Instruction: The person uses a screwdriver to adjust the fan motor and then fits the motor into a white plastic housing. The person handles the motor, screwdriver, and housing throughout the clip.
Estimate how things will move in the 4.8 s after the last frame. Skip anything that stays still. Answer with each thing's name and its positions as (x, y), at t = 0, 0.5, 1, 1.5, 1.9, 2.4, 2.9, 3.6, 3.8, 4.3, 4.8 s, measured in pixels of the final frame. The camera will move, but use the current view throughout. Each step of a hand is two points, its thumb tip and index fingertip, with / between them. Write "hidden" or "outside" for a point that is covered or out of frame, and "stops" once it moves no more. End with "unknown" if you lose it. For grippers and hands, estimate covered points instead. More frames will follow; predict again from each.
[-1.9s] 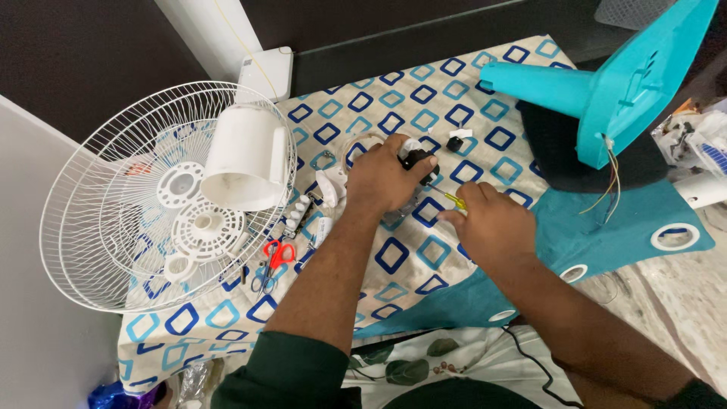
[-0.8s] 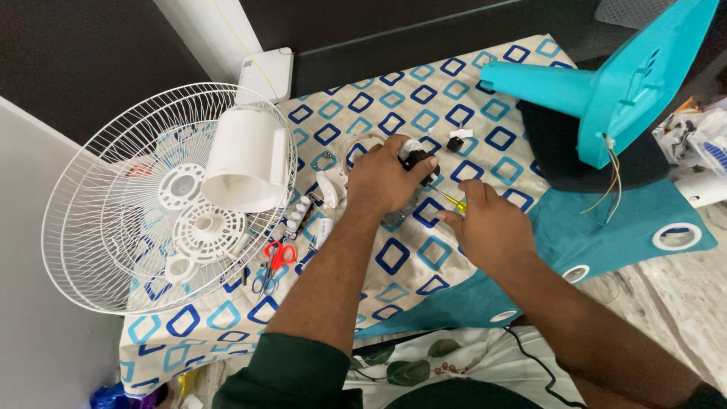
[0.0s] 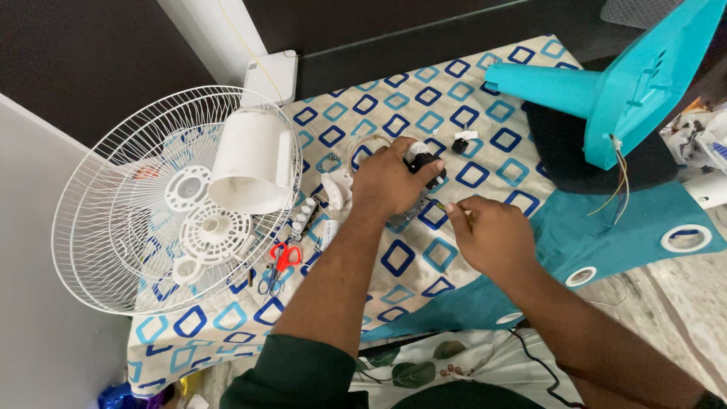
yellow-handled screwdriver: (465, 211) (458, 225) (454, 227) (450, 229) (449, 227) (458, 219) (461, 215) (459, 203) (466, 204) stops
right hand: (449, 209)/(459, 215) (465, 227)/(447, 236) (463, 227)/(442, 235) (465, 227)/(437, 235) (458, 227)/(437, 233) (466, 202)/(446, 228) (467, 194)/(456, 220) (461, 202)/(472, 225) (459, 210)/(471, 202) stops

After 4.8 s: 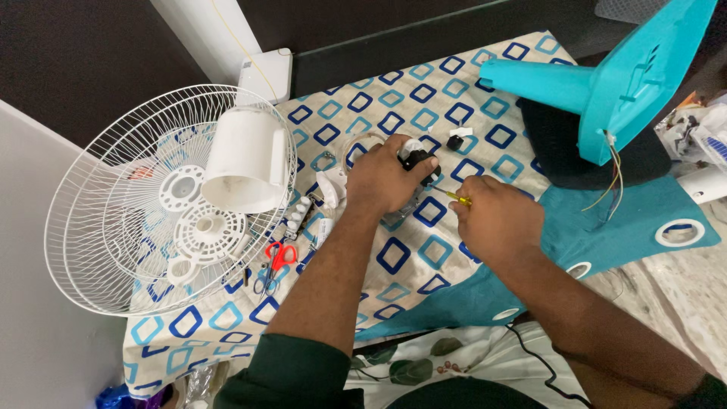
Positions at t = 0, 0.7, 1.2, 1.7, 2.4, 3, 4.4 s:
yellow-handled screwdriver: (462, 200) (458, 186) (446, 181) (449, 173) (460, 192) (444, 230) (453, 222)
right hand: (454, 207)/(466, 201) (459, 189)/(464, 186) (455, 177)/(463, 182) (456, 170)/(461, 169) (466, 192)/(472, 199) (447, 229)/(438, 233) (449, 213)/(443, 228)

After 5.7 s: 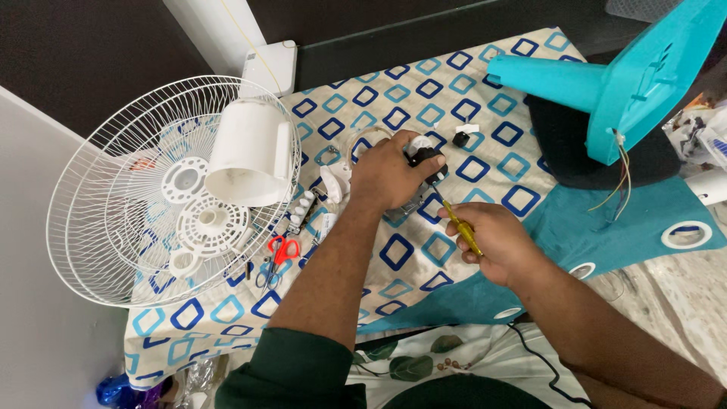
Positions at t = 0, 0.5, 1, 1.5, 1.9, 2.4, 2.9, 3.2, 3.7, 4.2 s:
yellow-handled screwdriver: (456, 219) (458, 220) (462, 209) (465, 205) (461, 208) (462, 206) (460, 217) (462, 216) (461, 215) (464, 206)
right hand: (458, 208)/(441, 216) (456, 209)/(444, 215) (453, 218)/(456, 204) (456, 210)/(464, 206) (460, 217)/(451, 200) (455, 219)/(459, 202) (461, 205)/(446, 213) (465, 203)/(446, 211) (453, 199)/(453, 214) (451, 210)/(462, 207)

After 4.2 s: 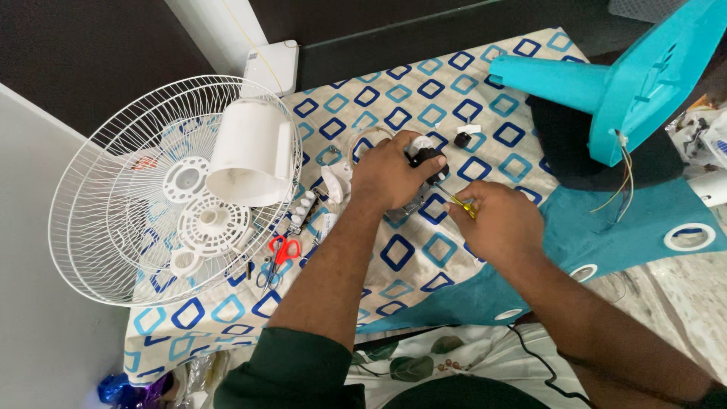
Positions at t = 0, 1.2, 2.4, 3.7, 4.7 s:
yellow-handled screwdriver: (466, 207) (473, 194) (456, 178) (457, 221) (451, 225)
right hand: (452, 211)/(464, 208) (465, 198)/(471, 191) (463, 177)/(473, 180) (455, 226)/(443, 215) (460, 227)/(437, 218)

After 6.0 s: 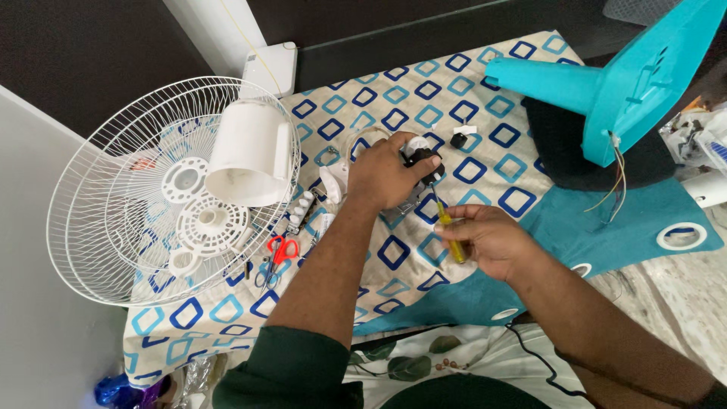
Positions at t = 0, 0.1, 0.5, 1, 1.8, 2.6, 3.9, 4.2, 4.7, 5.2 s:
yellow-handled screwdriver: (446, 223) (457, 218) (471, 203) (461, 198) (450, 191) (451, 192) (495, 196) stops
left hand: (439, 163)/(410, 140) (439, 163)/(410, 141) (441, 163)/(409, 138) (441, 162)/(411, 138) (441, 162)/(411, 139) (442, 162)/(411, 140) (431, 148)/(414, 143) (443, 159)/(409, 142) stops
right hand: (443, 228)/(444, 215) (447, 220)/(451, 208) (465, 207)/(462, 196) (456, 200)/(472, 205) (460, 200)/(459, 201) (462, 200)/(461, 200) (441, 189)/(436, 196) (437, 187)/(435, 193) (436, 186)/(433, 192) (435, 193)/(435, 195)

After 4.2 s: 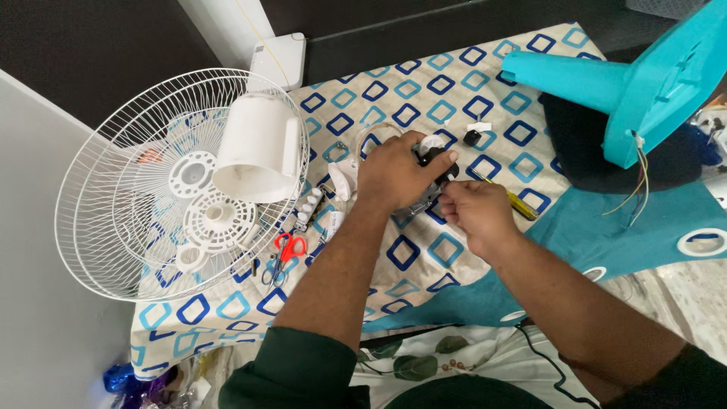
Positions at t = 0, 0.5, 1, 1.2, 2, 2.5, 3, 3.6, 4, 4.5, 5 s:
yellow-handled screwdriver: (507, 195) (507, 195) (507, 195) (507, 195) hidden hidden hidden (495, 195) (466, 232) (462, 231) (459, 234)
left hand: (454, 158)/(418, 139) (455, 160)/(419, 140) (455, 156)/(417, 142) (443, 141)/(418, 140) (437, 134)/(420, 145) (434, 132)/(421, 146) (462, 163)/(424, 147) (456, 164)/(419, 142) stops
right hand: (446, 185)/(444, 191) (445, 184)/(442, 191) (444, 192)/(445, 194) (445, 190)/(441, 194) (450, 170)/(453, 158) (451, 164)/(458, 159) (459, 168)/(465, 168) (495, 203)/(506, 195) (473, 217)/(449, 237) (468, 213)/(440, 227) (461, 217)/(438, 231)

